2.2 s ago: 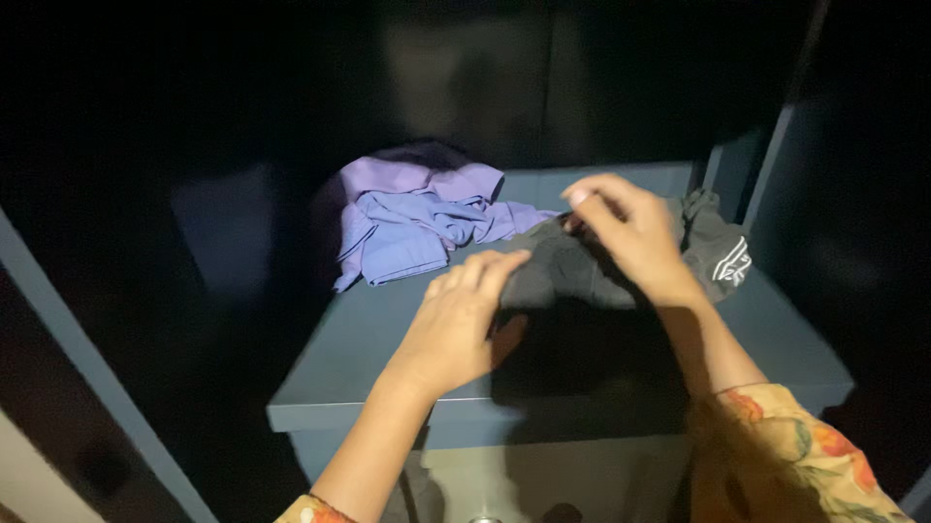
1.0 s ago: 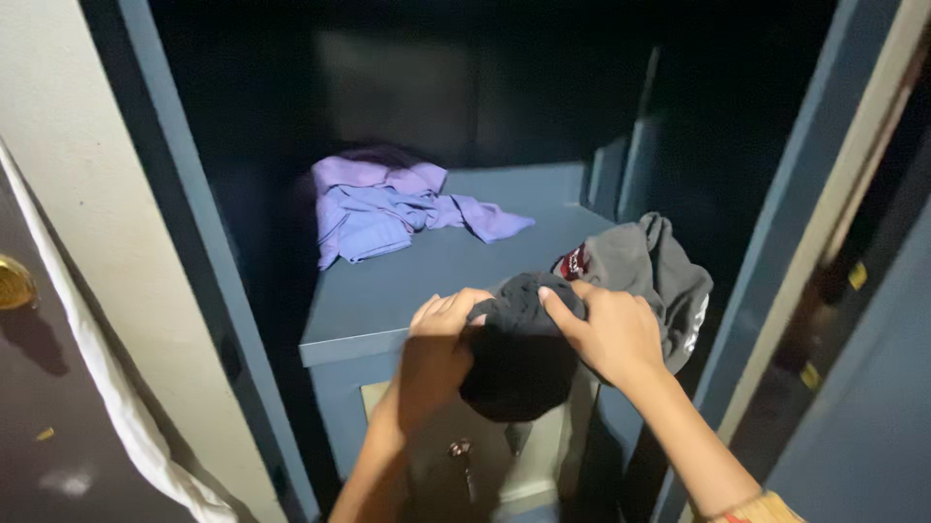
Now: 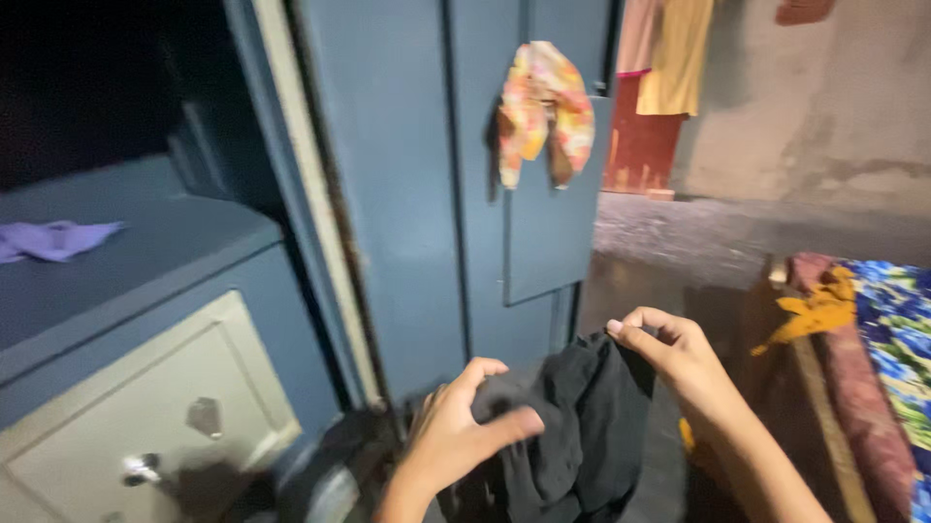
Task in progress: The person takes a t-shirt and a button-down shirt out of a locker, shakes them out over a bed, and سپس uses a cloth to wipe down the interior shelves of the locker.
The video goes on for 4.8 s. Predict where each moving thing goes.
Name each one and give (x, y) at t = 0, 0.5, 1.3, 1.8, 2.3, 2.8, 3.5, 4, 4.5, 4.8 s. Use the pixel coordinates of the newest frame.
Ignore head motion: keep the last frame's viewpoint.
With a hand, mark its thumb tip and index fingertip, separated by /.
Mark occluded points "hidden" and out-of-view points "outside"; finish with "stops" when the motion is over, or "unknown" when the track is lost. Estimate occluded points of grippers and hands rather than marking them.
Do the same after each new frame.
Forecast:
dark grey t-shirt: (567, 436) (725, 484) (699, 472) outside outside outside (650, 518) outside outside outside
left hand: (530, 419)/(500, 375) (647, 425)/(636, 410) (701, 402)/(680, 362) (686, 470)/(670, 499) (660, 419)/(643, 448) outside/(701, 473) (676, 437)/(681, 450) (689, 513)/(672, 473) outside/(694, 488) (664, 488)/(682, 457)
right hand: (617, 327)/(620, 345) (836, 378)/(820, 381) (730, 417)/(731, 383) (755, 502)/(794, 478) outside (774, 469)/(750, 461) (847, 480)/(839, 446) (732, 477)/(713, 464) outside/(743, 463) outside

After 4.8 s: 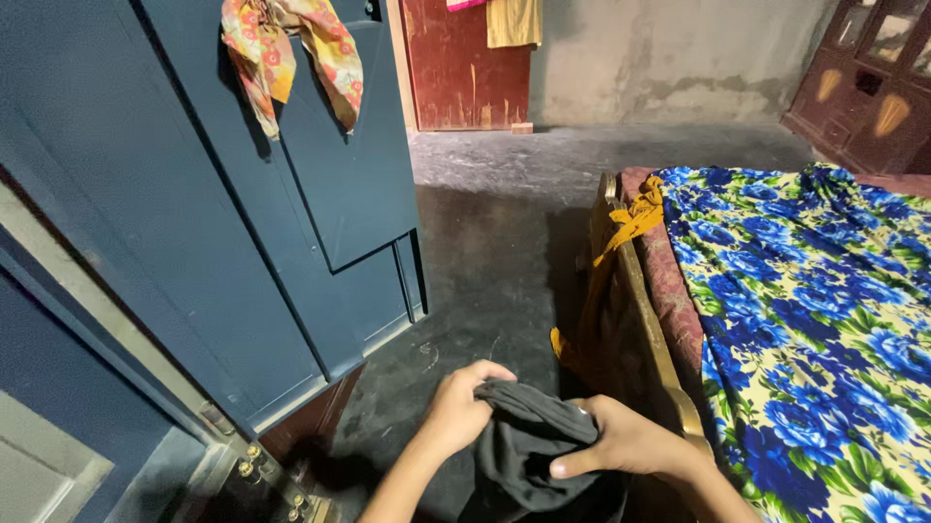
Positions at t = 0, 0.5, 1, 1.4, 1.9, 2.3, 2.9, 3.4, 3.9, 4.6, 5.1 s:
dark grey t-shirt: (535, 450) (530, 453) (507, 448) (507, 433) (511, 417) (526, 424) (504, 444) (543, 419) (520, 461) (541, 455) (541, 455)
left hand: (497, 405)/(512, 373) (488, 405)/(495, 379) (494, 395)/(488, 388) (439, 369)/(440, 367) (422, 352)/(405, 335) (437, 351)/(445, 347) (489, 367)/(479, 328) (480, 505)/(475, 466) (515, 376)/(504, 361) (509, 414)/(499, 413) (491, 354)/(483, 363)
right hand: (567, 471)/(545, 433) (549, 434)/(527, 413) (551, 377)/(569, 386) (618, 360)/(620, 360) (639, 344)/(639, 344) (664, 345)/(662, 343) (506, 370)/(495, 345) (577, 309)/(568, 293) (522, 426)/(528, 369) (543, 417)/(569, 412) (528, 409)/(536, 407)

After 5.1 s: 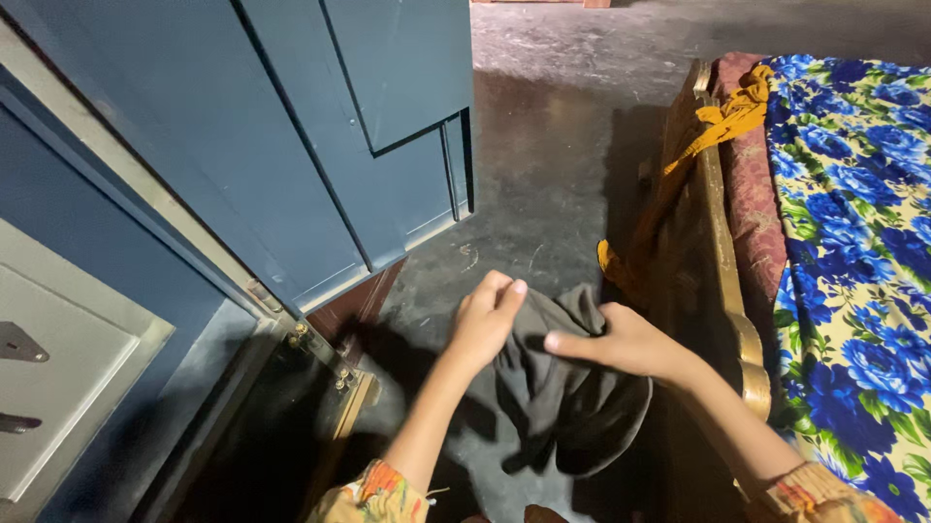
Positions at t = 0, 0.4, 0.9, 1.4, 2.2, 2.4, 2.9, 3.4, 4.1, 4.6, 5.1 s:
dark grey t-shirt: (564, 389) (578, 382) (563, 377) (564, 385) (569, 389) (578, 390) (595, 377) (548, 366) (559, 362) (532, 333) (544, 350)
left hand: (520, 285)/(511, 293) (489, 335)/(493, 310) (516, 327)/(512, 309) (545, 322)/(543, 305) (544, 343)/(535, 311) (536, 334)/(533, 318) (470, 270)/(475, 265) (397, 282)/(393, 259) (487, 301)/(488, 283) (455, 281)/(444, 267) (413, 281)/(417, 263)
right hand: (556, 344)/(564, 343) (581, 341)/(585, 344) (577, 338)/(574, 342) (583, 331)/(579, 345) (559, 332)/(543, 330) (567, 321)/(550, 339) (615, 317)/(605, 334) (606, 326)/(596, 333) (674, 369)/(665, 296) (680, 314)/(689, 296) (701, 294)/(695, 285)

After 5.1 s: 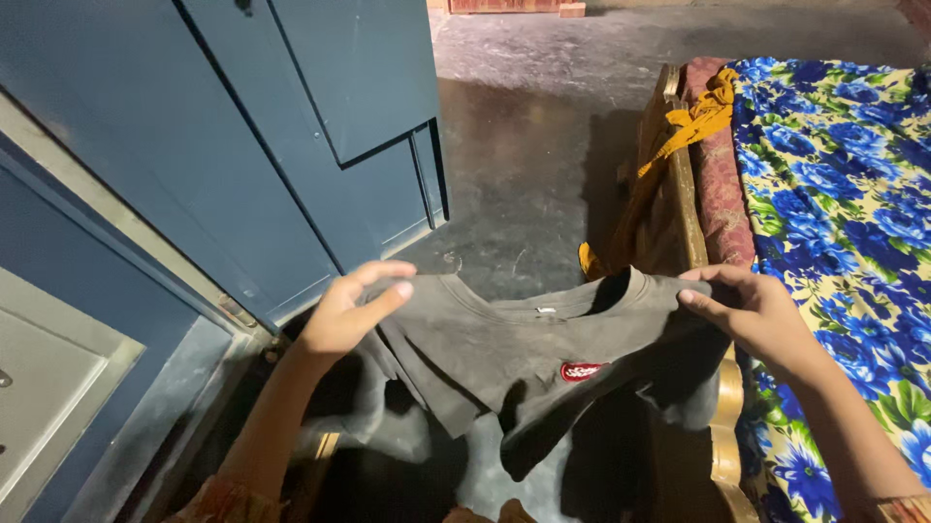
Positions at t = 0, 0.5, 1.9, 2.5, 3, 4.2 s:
dark grey t-shirt: (531, 356) (538, 374) (544, 303) (563, 266) (608, 267) (510, 318)
left hand: (398, 288)/(404, 270) (420, 350)/(420, 325) (408, 231)/(396, 239) (365, 194)/(360, 188) (415, 158)/(407, 165) (481, 245)/(495, 216)
right hand: (685, 298)/(680, 289) (681, 284)/(684, 275) (710, 241)/(715, 248) (763, 231)/(774, 203) (826, 231)/(833, 208) (609, 325)/(577, 238)

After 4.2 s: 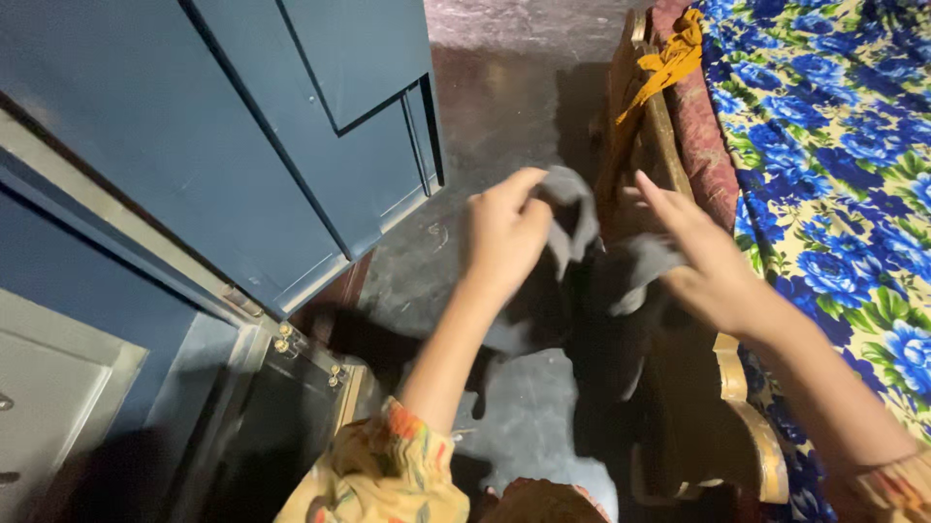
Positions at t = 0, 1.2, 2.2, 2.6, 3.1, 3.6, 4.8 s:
dark grey t-shirt: (575, 269) (671, 406) outside outside outside outside outside
left hand: (541, 198)/(550, 168) (497, 345)/(517, 308) (723, 435)/(794, 365) (902, 469)/outside outside outside outside
right hand: (671, 266)/(635, 183) (834, 476)/(864, 400) outside outside outside unknown

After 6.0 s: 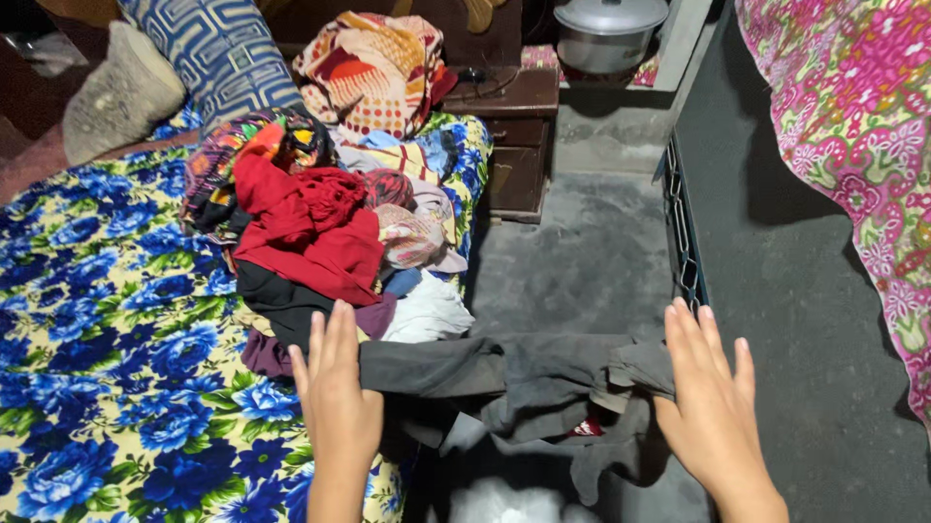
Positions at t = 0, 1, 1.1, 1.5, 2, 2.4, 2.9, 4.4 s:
dark grey t-shirt: (524, 389) (508, 172) (508, 157) (505, 99) (496, 73) (443, 39) outside outside
left hand: (361, 373)/(347, 307) (397, 167)/(386, 113) (400, 156)/(387, 105) (415, 112)/(398, 68) (412, 74)/(396, 50) (376, 20)/outside outside outside
right hand: (666, 400)/(679, 312) (604, 164)/(605, 99) (599, 147)/(599, 85) (589, 83)/(585, 25) (565, 47)/outside (517, 23)/outside outside outside

